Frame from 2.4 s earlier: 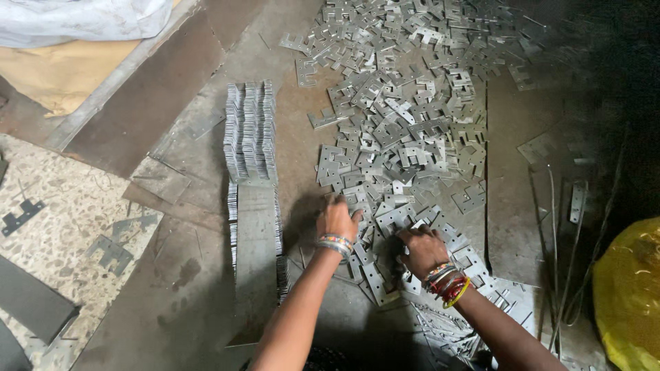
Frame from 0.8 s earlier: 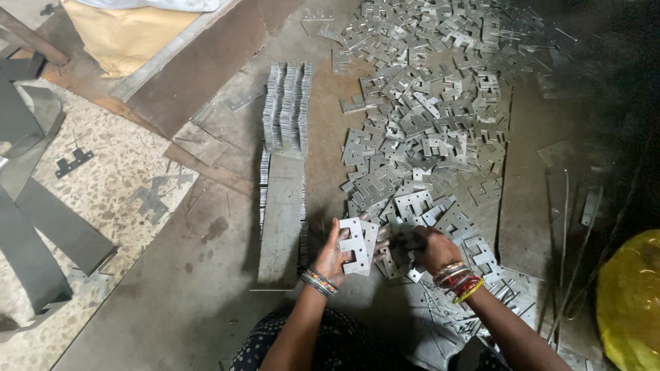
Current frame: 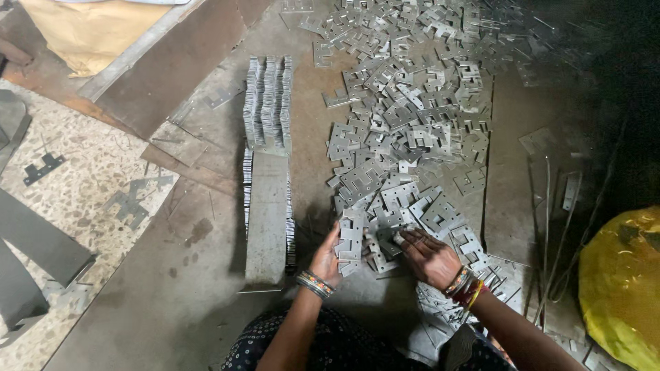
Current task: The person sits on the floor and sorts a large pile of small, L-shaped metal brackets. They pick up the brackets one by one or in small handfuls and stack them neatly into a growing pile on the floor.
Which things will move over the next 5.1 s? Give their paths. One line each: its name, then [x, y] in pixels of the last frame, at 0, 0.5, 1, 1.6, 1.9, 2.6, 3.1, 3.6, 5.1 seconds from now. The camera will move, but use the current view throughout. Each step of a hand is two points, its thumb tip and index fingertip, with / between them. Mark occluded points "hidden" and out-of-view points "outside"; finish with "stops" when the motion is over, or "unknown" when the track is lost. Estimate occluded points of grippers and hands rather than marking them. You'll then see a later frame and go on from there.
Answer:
first bunch of notched metal plates: [351, 243] [361, 261] [368, 256] [362, 257] [363, 256] [363, 254] [350, 256] [346, 257] [347, 260]
notched metal hinge plate: hidden hidden [443, 218] [437, 219] [422, 217] [387, 245] hidden hidden hidden
left hand: [335, 222]/[358, 224] [345, 229]/[374, 239] [344, 221]/[368, 221] [353, 231]/[354, 228] [352, 228]/[363, 231] [347, 228]/[354, 227] [340, 230]/[347, 226] [338, 236]/[343, 228] [322, 229]/[355, 235]
right hand: [412, 258]/[401, 240] [460, 213]/[439, 201] [437, 219]/[447, 200] [453, 218]/[451, 207] [438, 218]/[432, 205] [416, 232]/[407, 217] [411, 203]/[403, 194] [397, 219]/[388, 211] [390, 230]/[399, 213]

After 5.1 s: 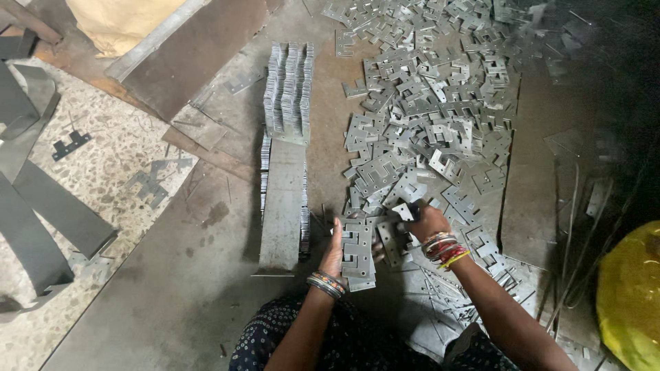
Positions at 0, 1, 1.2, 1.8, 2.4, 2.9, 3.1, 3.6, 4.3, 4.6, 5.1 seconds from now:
left hand: [335, 220]/[367, 228] [342, 223]/[360, 230] [341, 220]/[365, 229] [337, 219]/[363, 234] [352, 227]/[359, 237] [330, 219]/[362, 229] [323, 215]/[360, 231] [339, 218]/[361, 227] [352, 224]/[366, 230] [348, 223]/[369, 226] [350, 230]/[367, 234]
right hand: [402, 225]/[412, 208] [409, 228]/[416, 220] [415, 227]/[431, 211] [373, 236]/[376, 215] [373, 234]/[379, 220] [373, 254]/[372, 243] [383, 264]/[372, 251] [406, 227]/[404, 215] [430, 223]/[430, 212] [415, 230]/[414, 211] [417, 192]/[398, 181]

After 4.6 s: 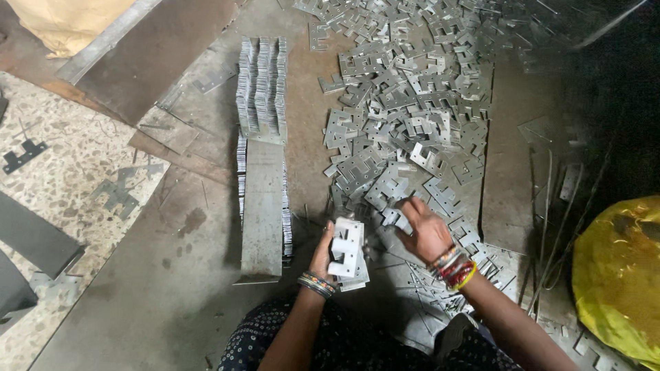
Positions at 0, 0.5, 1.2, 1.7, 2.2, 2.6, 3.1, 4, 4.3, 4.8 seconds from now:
left hand: [330, 226]/[352, 228] [333, 234]/[351, 236] [323, 220]/[356, 229] [336, 230]/[354, 233] [321, 224]/[350, 233] [342, 231]/[358, 234] [347, 240]/[363, 243] [350, 238]/[358, 238] [346, 236]/[358, 235] [341, 243]/[349, 243]
right hand: [398, 231]/[396, 211] [399, 190]/[379, 179] [400, 201]/[406, 177] [408, 196]/[409, 182] [426, 202]/[436, 188] [429, 211]/[429, 201] [435, 179]/[438, 161] [452, 207]/[449, 197] [449, 223]/[451, 211] [427, 245]/[423, 226]

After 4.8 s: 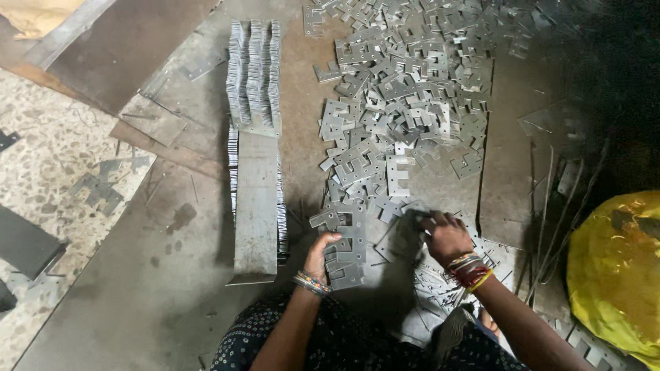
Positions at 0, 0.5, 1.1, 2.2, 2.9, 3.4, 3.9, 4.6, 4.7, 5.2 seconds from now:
first bunch of notched metal plates: [343, 245] [338, 249] [341, 250] [339, 250] [292, 243] [278, 239] [248, 227] [254, 230] [254, 233] [257, 138]
left hand: [333, 238]/[342, 237] [327, 239]/[352, 236] [324, 235]/[336, 233] [322, 235]/[334, 233] [302, 231]/[296, 211] [274, 259]/[283, 227] [191, 217]/[220, 197] [244, 232]/[236, 197] [259, 257]/[234, 207] [258, 165]/[218, 123]
right hand: [420, 237]/[416, 218] [389, 225]/[393, 199] [411, 238]/[389, 227] [407, 238]/[396, 231] [334, 240]/[325, 200] [273, 249]/[276, 192] [275, 237]/[277, 190] [276, 242]/[273, 201] [278, 241]/[273, 202] [275, 168]/[299, 119]

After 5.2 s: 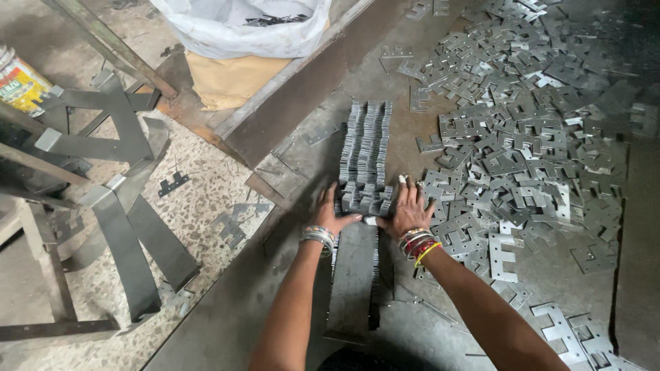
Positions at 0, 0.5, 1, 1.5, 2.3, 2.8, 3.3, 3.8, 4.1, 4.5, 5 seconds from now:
second bunch of notched metal plates: hidden hidden hidden hidden [439, 244] [456, 270] [435, 285] [433, 298] [425, 289] [415, 291] [418, 283]
left hand: [360, 222]/[333, 182] [362, 221]/[333, 182] [363, 225]/[341, 189] [361, 219]/[334, 185] [434, 269]/[425, 248] [437, 263]/[436, 253] [434, 276]/[436, 277] [441, 286]/[439, 276] [430, 282]/[422, 273] [421, 287]/[410, 279] [413, 275]/[410, 267]
right hand: [374, 228]/[403, 186] [371, 229]/[396, 189] [387, 228]/[394, 214] [424, 239]/[429, 228] [505, 279]/[498, 254] [502, 306]/[497, 284] [495, 283]/[497, 252] [490, 266]/[510, 263] [498, 262]/[506, 259] [448, 241]/[468, 232] [468, 257]/[464, 240]

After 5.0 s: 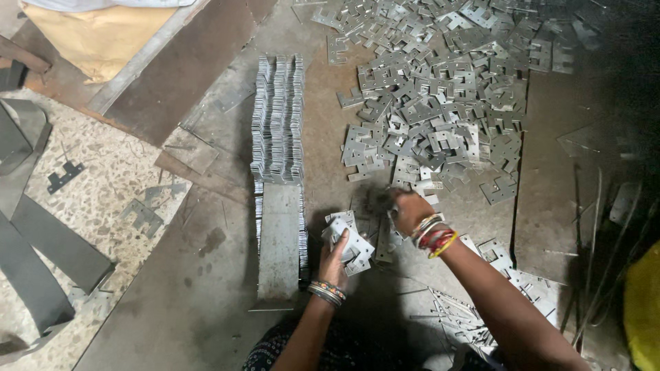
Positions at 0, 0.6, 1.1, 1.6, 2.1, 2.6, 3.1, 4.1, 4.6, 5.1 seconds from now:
second bunch of notched metal plates: [350, 243] [349, 249] [347, 250] [345, 254] [342, 257] [340, 254] [339, 255] [357, 255] [356, 255] [368, 257]
notched metal hinge plate: hidden [360, 208] [360, 208] [360, 208] [360, 208] [363, 211] [358, 226] outside hidden hidden
notched metal hinge plate: hidden hidden hidden hidden hidden hidden hidden [493, 260] [469, 259] [465, 252]
left hand: [343, 236]/[342, 229] [337, 236]/[345, 232] [324, 235]/[348, 232] [326, 238]/[348, 236] [328, 243]/[345, 239] [316, 239]/[343, 235] [315, 240]/[343, 235] [363, 250]/[360, 238] [363, 249]/[368, 247] [375, 252]/[377, 246]
right hand: [396, 210]/[391, 194] [400, 236]/[380, 225] [410, 247]/[395, 236] [412, 238]/[403, 227] [390, 215]/[373, 210] [381, 225]/[367, 210] [379, 227]/[373, 213] [629, 263]/[659, 261] [463, 260]/[476, 235] [465, 259]/[475, 239]

